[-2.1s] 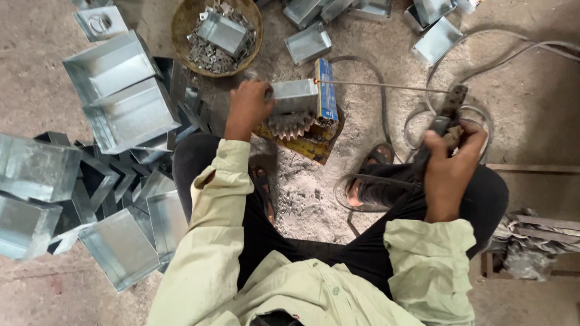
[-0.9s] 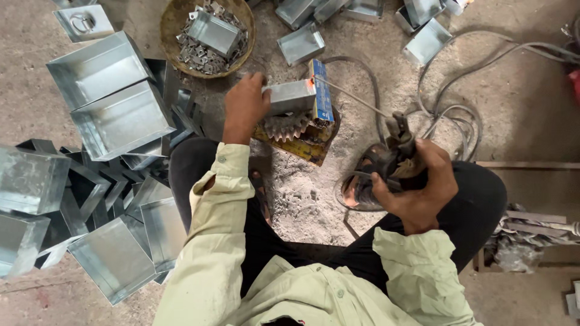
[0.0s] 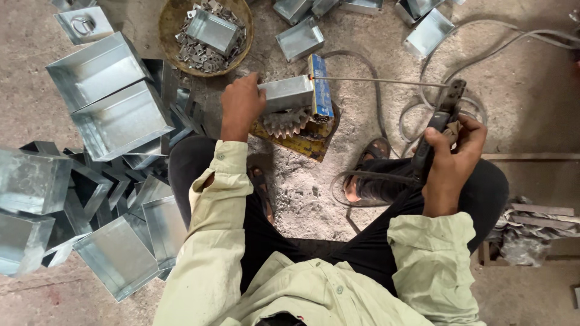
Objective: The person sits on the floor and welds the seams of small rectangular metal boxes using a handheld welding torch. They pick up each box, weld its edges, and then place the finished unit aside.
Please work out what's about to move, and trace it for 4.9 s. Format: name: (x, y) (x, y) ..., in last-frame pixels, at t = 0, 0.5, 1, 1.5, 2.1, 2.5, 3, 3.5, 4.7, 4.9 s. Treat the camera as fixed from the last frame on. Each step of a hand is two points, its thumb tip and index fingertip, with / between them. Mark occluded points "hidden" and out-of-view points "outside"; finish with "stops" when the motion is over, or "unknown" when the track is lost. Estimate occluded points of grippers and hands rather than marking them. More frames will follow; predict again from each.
welding torch (electrode holder with rod): (440, 122) (383, 146) (394, 141) (394, 140) (417, 134) (412, 135) (406, 132) (404, 140) (386, 139) (386, 139)
small rectangular metal box: (285, 95) (282, 93) (284, 96) (284, 96) (284, 96) (289, 95) (272, 78) stops
left hand: (265, 90)/(257, 82) (256, 88)/(253, 84) (253, 73)/(245, 63) (247, 78)/(245, 50) (247, 67)/(240, 53) (282, 103)/(277, 83) (269, 81)/(271, 81) (270, 78)/(276, 81) stops
right hand: (429, 130)/(459, 114) (361, 167)/(403, 140) (371, 162)/(408, 134) (369, 166)/(406, 135) (387, 157)/(434, 128) (383, 158)/(428, 130) (380, 156)/(422, 129) (377, 163)/(421, 134) (366, 162)/(401, 132) (366, 161)/(401, 132)

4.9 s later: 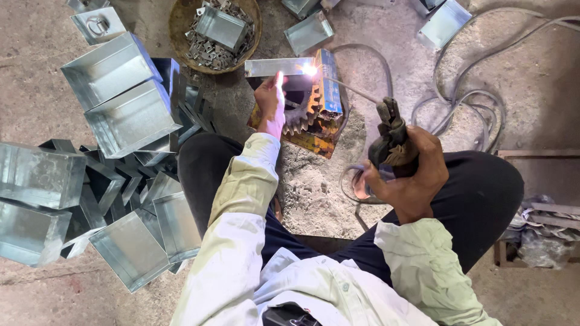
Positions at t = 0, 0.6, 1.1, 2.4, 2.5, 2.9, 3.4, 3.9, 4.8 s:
welding torch (electrode holder with rod): (392, 138) (404, 132) (420, 131) (402, 137) (400, 137) (398, 134) (395, 132) (399, 133) (415, 134)
small rectangular metal box: (279, 72) (278, 73) (280, 83) (295, 90) (295, 91) (289, 91) (289, 91) (289, 91) (287, 72)
left hand: (280, 74)/(284, 75) (280, 72)/(284, 74) (283, 72)/(284, 73) (258, 83)/(255, 71) (257, 83)/(253, 71) (249, 79)/(246, 69) (251, 80)/(248, 71) (251, 80)/(248, 69) (290, 78)/(281, 69)
right hand: (372, 160)/(407, 130) (374, 158)/(415, 127) (387, 153)/(435, 128) (378, 157)/(419, 130) (375, 158)/(416, 131) (374, 155)/(414, 128) (372, 154)/(409, 127) (371, 158)/(406, 127) (385, 153)/(430, 128)

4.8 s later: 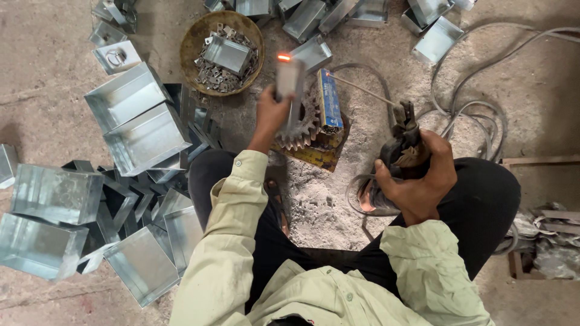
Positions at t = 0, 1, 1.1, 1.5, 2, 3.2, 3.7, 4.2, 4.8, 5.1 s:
welding torch (electrode holder with rod): (408, 140) (385, 147) (387, 144) (394, 142) (389, 140) (409, 134) (413, 131) (407, 134) stops
small rectangular metal box: (289, 89) (281, 93) stops
left hand: (292, 94)/(283, 87) (281, 93)/(285, 95) (283, 93)/(289, 96) (281, 92)/(285, 97) (281, 93)/(286, 94) (281, 95)/(285, 99) stops
right hand: (381, 160)/(421, 134) (366, 170)/(399, 140) (367, 167)/(401, 139) (370, 165)/(407, 136) (368, 162)/(399, 137) (386, 153)/(422, 130) (388, 153)/(425, 131) (385, 155)/(420, 132) (380, 155)/(414, 133) (379, 153)/(411, 131)

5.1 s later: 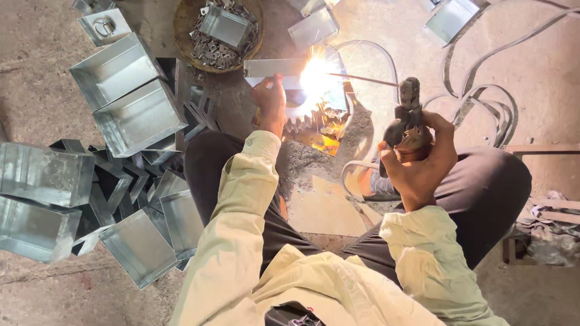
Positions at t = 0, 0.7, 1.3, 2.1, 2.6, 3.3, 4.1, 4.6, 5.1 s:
welding torch (electrode holder with rod): (409, 120) (434, 115) (447, 116) (438, 120) (433, 116) (397, 129) (396, 129) (390, 130) (391, 131)
small rectangular metal box: (276, 73) (278, 75) (47, 30) (16, 276) stops
small rectangular metal box: (140, 118) (140, 118) (140, 118) (164, 116) (287, 92) (291, 88) stops
left hand: (279, 75)/(278, 81) (280, 75)/(281, 76) (89, 71)/(95, 62) (156, 128)/(147, 115) (292, 102)/(288, 75) (293, 96)/(288, 68) (247, 52)/(246, 46) (250, 51)/(248, 48) (252, 51)/(251, 47)
right hand: (382, 141)/(417, 118) (402, 138)/(448, 118) (416, 140)/(459, 121) (408, 142)/(450, 122) (404, 136)/(450, 115) (373, 150)/(410, 120) (370, 151)/(410, 123) (366, 150)/(402, 120) (368, 149)/(404, 119)

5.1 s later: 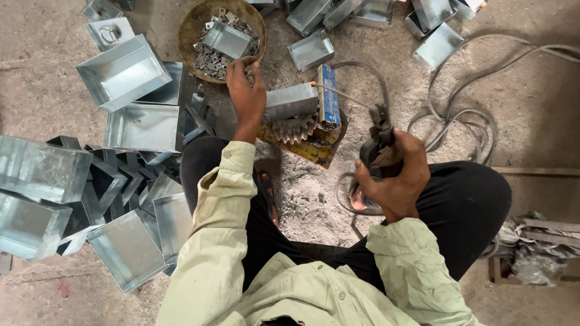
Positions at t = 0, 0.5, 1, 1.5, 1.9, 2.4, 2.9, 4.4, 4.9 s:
welding torch (electrode holder with rod): (382, 143) (421, 127) (373, 150) (425, 126) (379, 145) stops
left hand: (256, 65)/(254, 62) (271, 72)/(267, 66) (274, 78)/(269, 73) (277, 76)/(270, 70) (264, 68)/(260, 65) (267, 67)/(263, 65) (267, 68)/(264, 66) (259, 62)/(255, 60) (260, 64)/(255, 61)
right hand: (361, 160)/(394, 133) (405, 129)/(437, 118) (352, 166)/(384, 135) (401, 133)/(444, 118) (355, 163)/(390, 134) stops

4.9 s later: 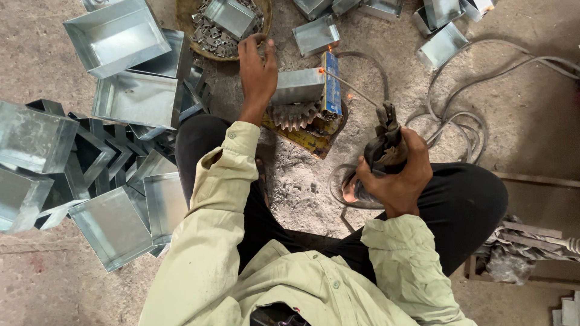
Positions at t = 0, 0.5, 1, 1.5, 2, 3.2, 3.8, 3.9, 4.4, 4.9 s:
welding torch (electrode holder with rod): (389, 139) (387, 144) (387, 140) (407, 142) (405, 145) (386, 145) (391, 147) (392, 144) (386, 144) (390, 141)
small rectangular metal box: (296, 86) (296, 86) (296, 86) (299, 87) (288, 73) (284, 72) (277, 71) (284, 73) stops
left hand: (269, 41)/(264, 38) (270, 45)/(264, 41) (270, 44)/(262, 37) (298, 91)/(294, 64) (287, 70)/(279, 64) (283, 72)/(283, 76) (281, 71)/(281, 77) (278, 72)/(280, 79) (274, 72)/(279, 76) (262, 73)/(276, 76)
right hand: (363, 158)/(403, 129) (362, 160)/(401, 134) (359, 164)/(392, 132) (375, 156)/(424, 133) (375, 159)/(421, 135) (361, 161)/(400, 134) (366, 162)/(382, 144) (366, 162)/(408, 135) (363, 161)/(402, 135) (363, 163)/(401, 132)

